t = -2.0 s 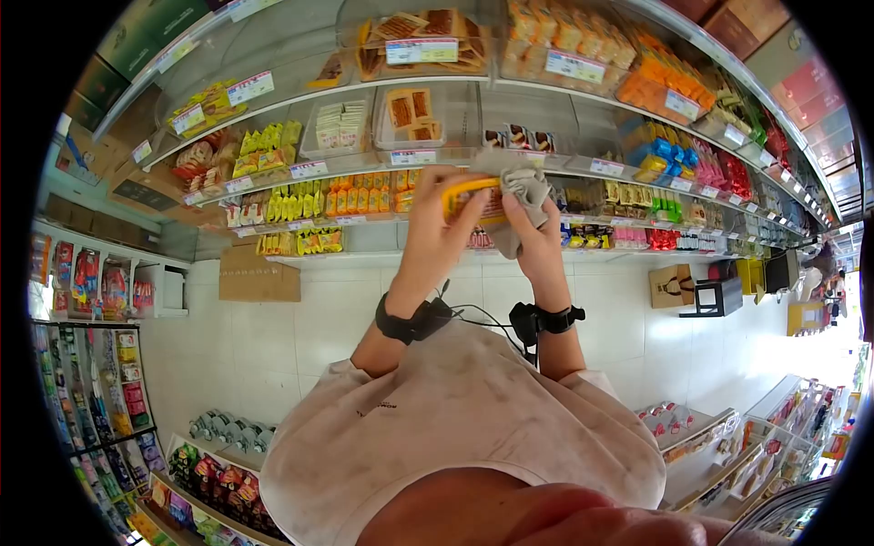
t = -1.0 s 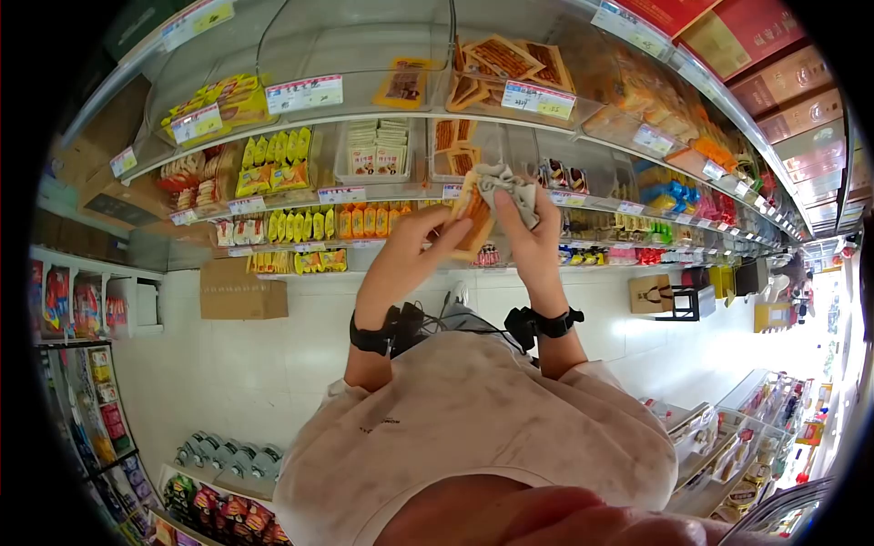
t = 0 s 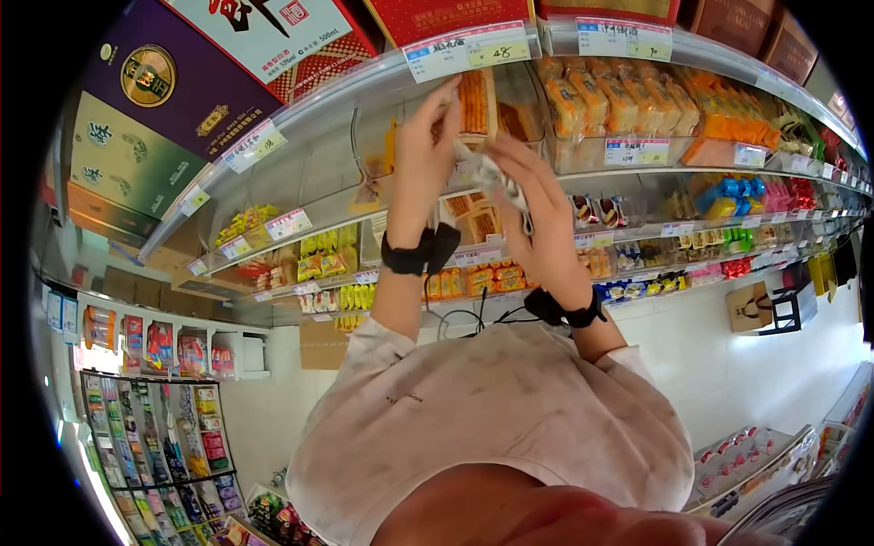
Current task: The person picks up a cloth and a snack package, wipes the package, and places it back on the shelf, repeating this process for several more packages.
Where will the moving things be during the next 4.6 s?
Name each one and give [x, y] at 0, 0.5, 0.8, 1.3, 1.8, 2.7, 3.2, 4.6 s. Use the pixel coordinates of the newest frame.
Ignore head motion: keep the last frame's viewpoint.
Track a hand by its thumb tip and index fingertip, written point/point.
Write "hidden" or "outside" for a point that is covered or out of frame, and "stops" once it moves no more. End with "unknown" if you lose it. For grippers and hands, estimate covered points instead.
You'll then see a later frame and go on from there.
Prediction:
grey cloth: [500, 183] [537, 201] [476, 232] [462, 205] [469, 219] [471, 282] [453, 331] [684, 340]
yellow snack stick package: [477, 105] [491, 117] stops
yellow snack stick package: hidden hidden hidden hidden hidden [432, 253] [410, 303] [655, 372]
left hand: [460, 111]/[458, 85] [449, 225]/[451, 227] [450, 229]/[454, 228] [463, 207]/[464, 202] [454, 202]/[459, 197] [421, 246]/[433, 251] [389, 300]/[406, 294] [657, 379]/[655, 369]
right hand: [499, 199]/[493, 159] [538, 208]/[536, 188] [481, 242]/[485, 236] [467, 188]/[473, 189] [461, 194]/[465, 191] [466, 259]/[470, 255] [438, 318]/[441, 305] [693, 335]/[682, 325]

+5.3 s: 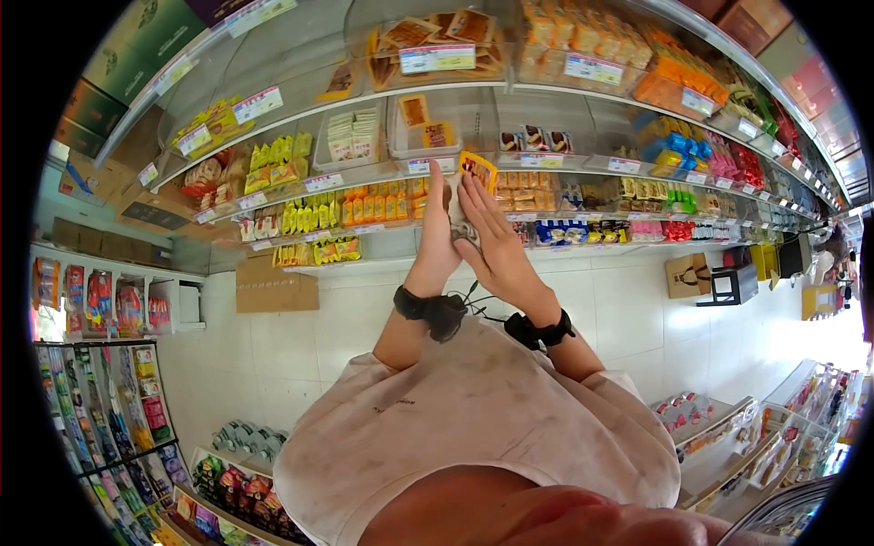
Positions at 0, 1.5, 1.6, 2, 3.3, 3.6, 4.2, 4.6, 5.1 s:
grey cloth: [460, 212] [456, 132] [474, 105] [489, 45] [393, 188] [412, 177] [440, 141] [491, 118] [455, 123]
yellow snack stick package: [475, 179] [418, 113] [443, 82] [450, 23] [432, 25] stops
left hand: [431, 168]/[473, 165] [396, 100]/[390, 85] [422, 90]/[417, 73] [440, 18]/[431, 3] [332, 158]/[341, 163] [377, 166]/[382, 173] [409, 122]/[413, 126] [422, 118]/[428, 117] [440, 97]/[453, 108]
right hand: [464, 237]/[464, 193] [435, 115]/[446, 129] [463, 79]/[464, 96] [506, 44]/[504, 44] [437, 189]/[413, 178] [420, 168]/[420, 169] [467, 119]/[468, 131] [512, 110]/[501, 114] [462, 102]/[463, 104]

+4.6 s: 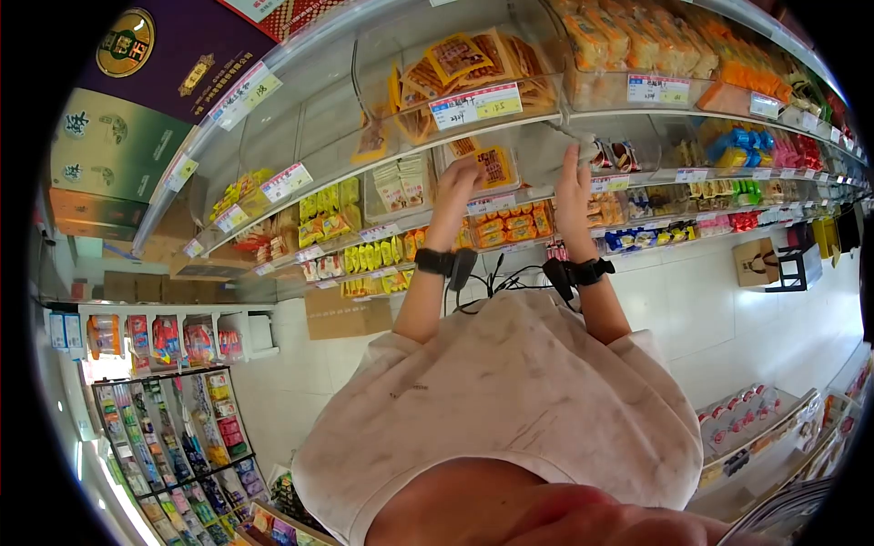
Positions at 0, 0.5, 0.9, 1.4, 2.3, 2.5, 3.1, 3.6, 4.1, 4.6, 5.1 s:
grey cloth: [549, 157] [510, 168] [540, 146] [526, 163] [528, 144] [541, 139] [559, 142] [487, 172] [449, 257] [506, 248] [647, 272]
yellow snack stick package: [494, 168] [494, 168] [494, 168] [493, 167] [489, 166] [500, 161] [529, 155] [444, 205] [455, 287] [484, 233] [604, 292]
left hand: [471, 165]/[478, 159] [487, 141]/[504, 147] [491, 154]/[488, 160] [507, 158]/[507, 159] [483, 164]/[479, 151] [488, 157]/[491, 156] [487, 141]/[481, 136] [431, 212]/[435, 215] [418, 292]/[424, 288] [421, 285]/[427, 247] [616, 332]/[622, 314]
right hand: [572, 148]/[559, 148] [513, 144]/[514, 142] [537, 151]/[532, 152] [530, 155]/[526, 153] [507, 138]/[506, 141] [522, 131]/[520, 132] [541, 140]/[540, 139] [471, 178]/[471, 167] [437, 244]/[438, 243] [476, 252]/[483, 238] [649, 272]/[641, 242]

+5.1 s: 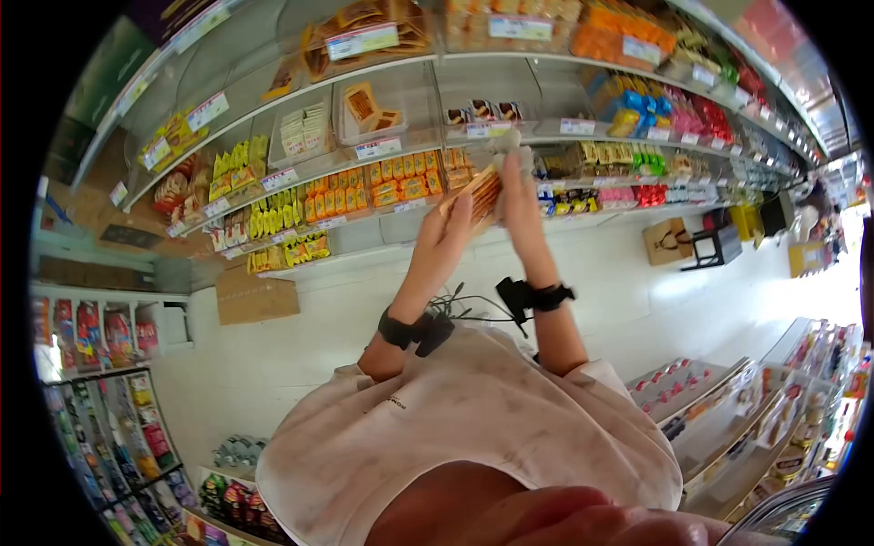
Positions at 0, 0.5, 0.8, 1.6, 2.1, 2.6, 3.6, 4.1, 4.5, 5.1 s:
grey cloth: [509, 167] [591, 246] [610, 227] [561, 217] [532, 239] [547, 263] [377, 143] [263, 193] [305, 115] [334, 44]
yellow snack stick package: [472, 197] [529, 229] [561, 214] [500, 205] [472, 211] [491, 234] [356, 177] [282, 141] [302, 103] [325, 13]
left hand: [468, 195]/[480, 192] [530, 228]/[524, 225] [562, 234]/[534, 200] [497, 202]/[496, 192] [478, 213]/[468, 200] [505, 241]/[495, 225] [319, 203]/[324, 186] [243, 190]/[249, 171] [278, 112]/[285, 104] [321, 18]/[330, 3]
right hand: [507, 160]/[504, 144] [615, 224]/[589, 203] [594, 240]/[599, 215] [550, 210]/[538, 207] [513, 241]/[508, 230] [528, 260]/[524, 247] [361, 126]/[371, 117] [274, 199]/[245, 173] [299, 129]/[287, 102] [349, 54]/[334, 25]

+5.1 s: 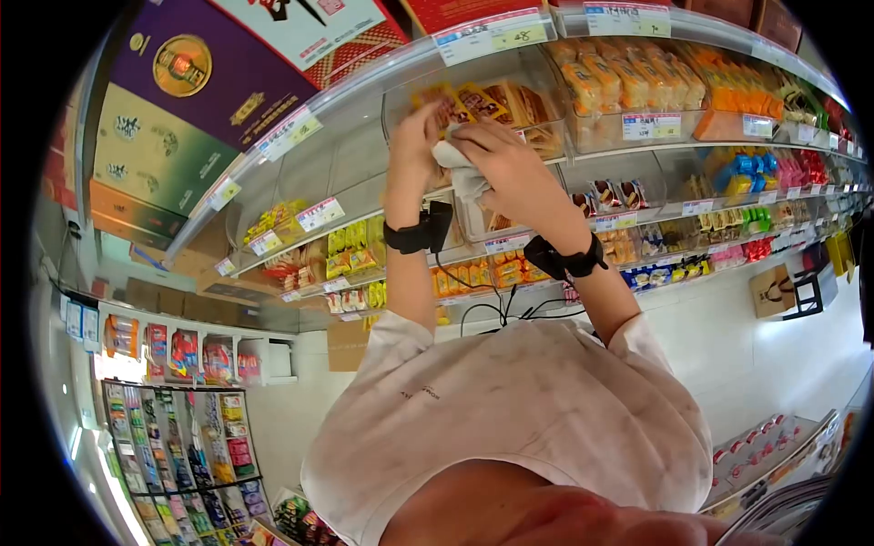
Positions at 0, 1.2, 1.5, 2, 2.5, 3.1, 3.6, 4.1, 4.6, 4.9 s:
grey cloth: [462, 167] [497, 193] [501, 197] [497, 193] [547, 187] [523, 259] [538, 265] [703, 335] [749, 356] [758, 364]
yellow snack stick package: [433, 106] [438, 129] stops
yellow snack stick package: hidden hidden hidden hidden [498, 208] [483, 239] [509, 252] [664, 328] [717, 353] [730, 361]
left hand: [433, 119]/[439, 100] [503, 206]/[498, 205] [505, 208]/[500, 209] [485, 196]/[482, 189] [485, 202]/[483, 204] [453, 261]/[448, 246] [497, 292]/[512, 268] [670, 357]/[674, 331] [718, 353]/[718, 347] [729, 364]/[724, 360]
right hand: [480, 178]/[458, 144] [494, 186]/[497, 192] [492, 186]/[492, 190] [490, 183]/[500, 176] [524, 188]/[529, 188] [509, 264]/[511, 253] [520, 281]/[517, 272] [684, 319]/[686, 321] [778, 329]/[761, 321] [786, 340]/[764, 323]

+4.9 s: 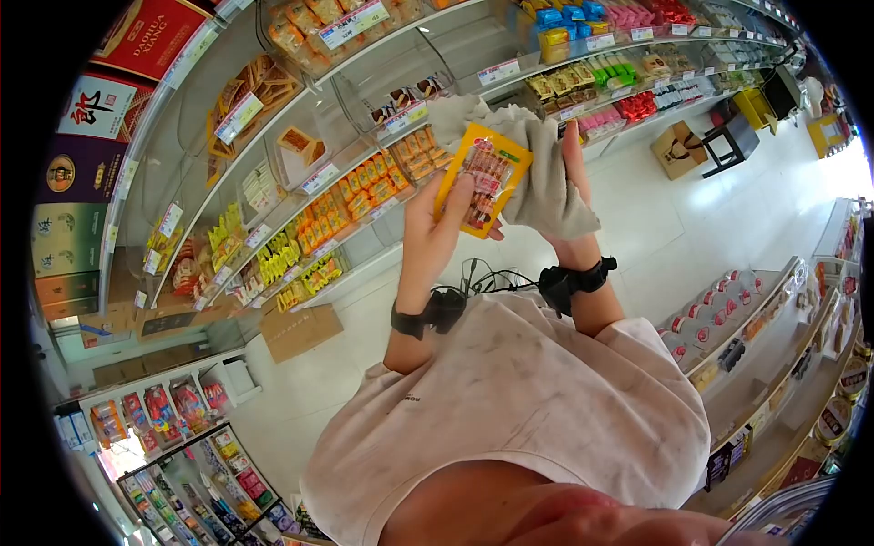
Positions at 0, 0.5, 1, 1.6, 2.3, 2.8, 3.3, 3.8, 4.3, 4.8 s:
grey cloth: [541, 171] [450, 150] [292, 227] [258, 230] [245, 219] [220, 146] [253, 88] [238, 105] [298, 136] [297, 146]
yellow snack stick package: [483, 179] [429, 184] [337, 212] [266, 240] [241, 210] [232, 139] [231, 86] [250, 76] stops
left hand: [469, 179]/[481, 182] [410, 193]/[415, 186] [254, 217]/[288, 191] [229, 257]/[228, 247] [210, 238]/[213, 226] [204, 158]/[222, 147] [214, 107]/[210, 95] [201, 103]/[202, 97] [292, 156]/[297, 156] [322, 158]/[318, 152]
right hand: [577, 131]/[514, 121] [428, 157]/[428, 137] [282, 238]/[266, 209] [247, 236]/[249, 225] [228, 219]/[232, 207] [213, 183]/[205, 129] [244, 101]/[236, 73] [237, 116]/[222, 93] [285, 150]/[291, 141] [299, 155]/[306, 146]

